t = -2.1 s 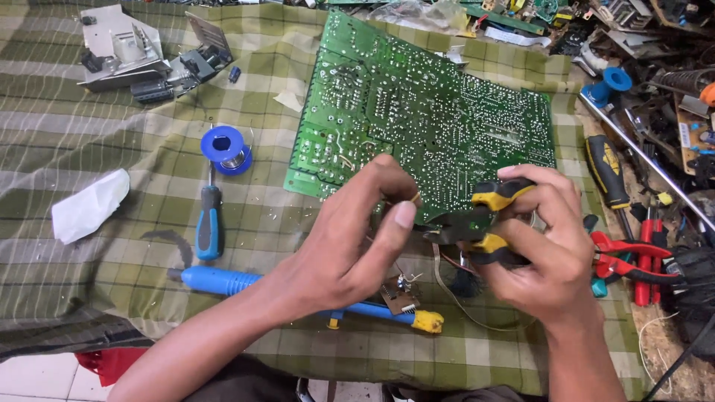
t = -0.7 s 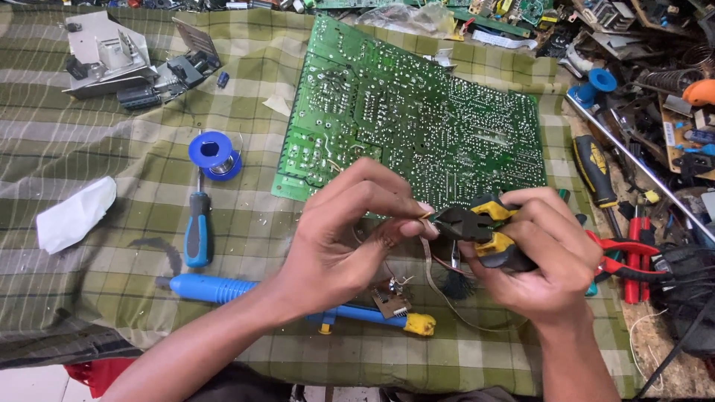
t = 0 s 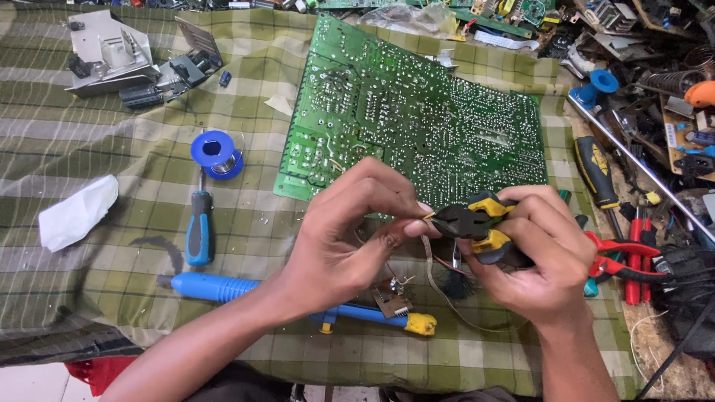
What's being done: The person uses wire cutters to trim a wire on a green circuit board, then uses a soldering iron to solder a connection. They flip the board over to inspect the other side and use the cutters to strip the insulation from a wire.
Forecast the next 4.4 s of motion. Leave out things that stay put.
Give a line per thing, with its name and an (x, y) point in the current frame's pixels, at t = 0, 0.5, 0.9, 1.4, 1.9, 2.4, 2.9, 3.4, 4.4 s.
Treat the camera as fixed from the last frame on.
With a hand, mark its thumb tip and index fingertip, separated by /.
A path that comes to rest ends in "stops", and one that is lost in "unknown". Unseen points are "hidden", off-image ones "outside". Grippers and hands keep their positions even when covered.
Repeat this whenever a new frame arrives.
yellow and black wire cutters: (485, 224) (480, 226) (481, 226) (480, 227) (489, 231) (487, 229) (491, 232) (493, 238) (488, 228)
left hand: (419, 222)/(421, 215) (417, 218)/(411, 217) (419, 220)/(415, 215) (420, 221)/(416, 216) (426, 227)/(422, 215) (429, 227)/(423, 220) (429, 228)/(423, 222) (429, 237)/(424, 237) (426, 231)/(423, 222)
right hand: (461, 239)/(495, 243) (456, 242)/(489, 244) (457, 240)/(490, 243) (457, 243)/(488, 245) (463, 248)/(502, 252) (461, 241)/(492, 243) (465, 245)/(500, 250) (464, 259)/(490, 210) (455, 242)/(487, 239)

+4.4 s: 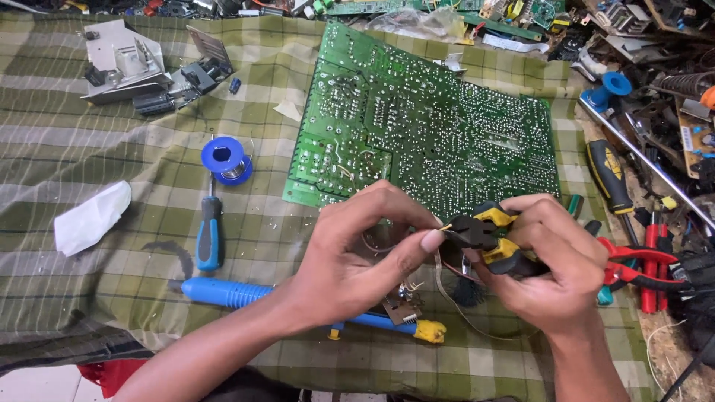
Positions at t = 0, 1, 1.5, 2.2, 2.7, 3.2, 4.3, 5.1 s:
yellow and black wire cutters: (498, 236) (501, 243) (511, 249) (506, 243) (499, 236) stops
thin yellowish wire: (444, 229) (446, 233) (453, 243) (450, 239) (438, 230) stops
left hand: (435, 240)/(432, 231) (439, 244)/(435, 235) (446, 252)/(442, 246) (442, 244)/(439, 242) (437, 237)/(428, 238) stops
right hand: (464, 249)/(497, 246) (470, 255)/(500, 214) (481, 246)/(509, 221) (476, 246)/(518, 241) (470, 251)/(511, 253) (467, 249)/(506, 256) stops

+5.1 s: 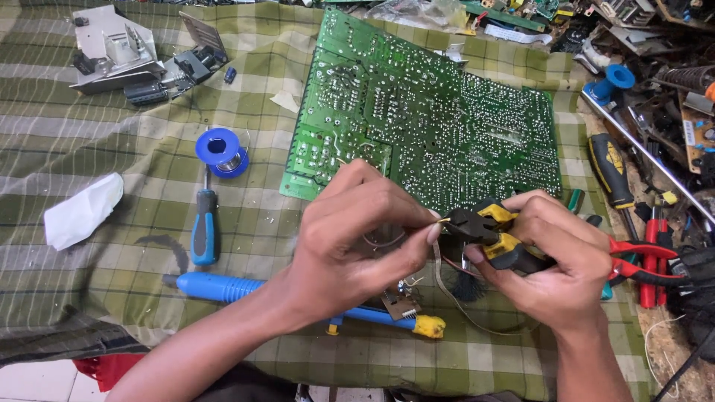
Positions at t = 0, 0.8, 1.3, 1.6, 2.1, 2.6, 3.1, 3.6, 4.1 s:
yellow and black wire cutters: (498, 230) (501, 238) (504, 243) (501, 233) (490, 231) (489, 232) (497, 229) (578, 170) (609, 198)
thin yellowish wire: (440, 221) (443, 225) (446, 232) (438, 220) (439, 220) (424, 219) hidden hidden hidden
left hand: (440, 230)/(430, 230) (441, 234)/(432, 233) (445, 241)/(434, 240) (440, 231)/(430, 235) (438, 230)/(427, 233) (421, 229)/(400, 253) (413, 228)/(394, 255) (423, 241)/(404, 257) (450, 271)/(420, 283)
right hand: (470, 245)/(508, 253) (475, 250)/(517, 250) (472, 260)/(498, 220) (468, 254)/(515, 228) (458, 250)/(488, 246) (460, 246)/(510, 259) (487, 228)/(501, 227) (567, 185)/(592, 185) (453, 272)/(461, 258)

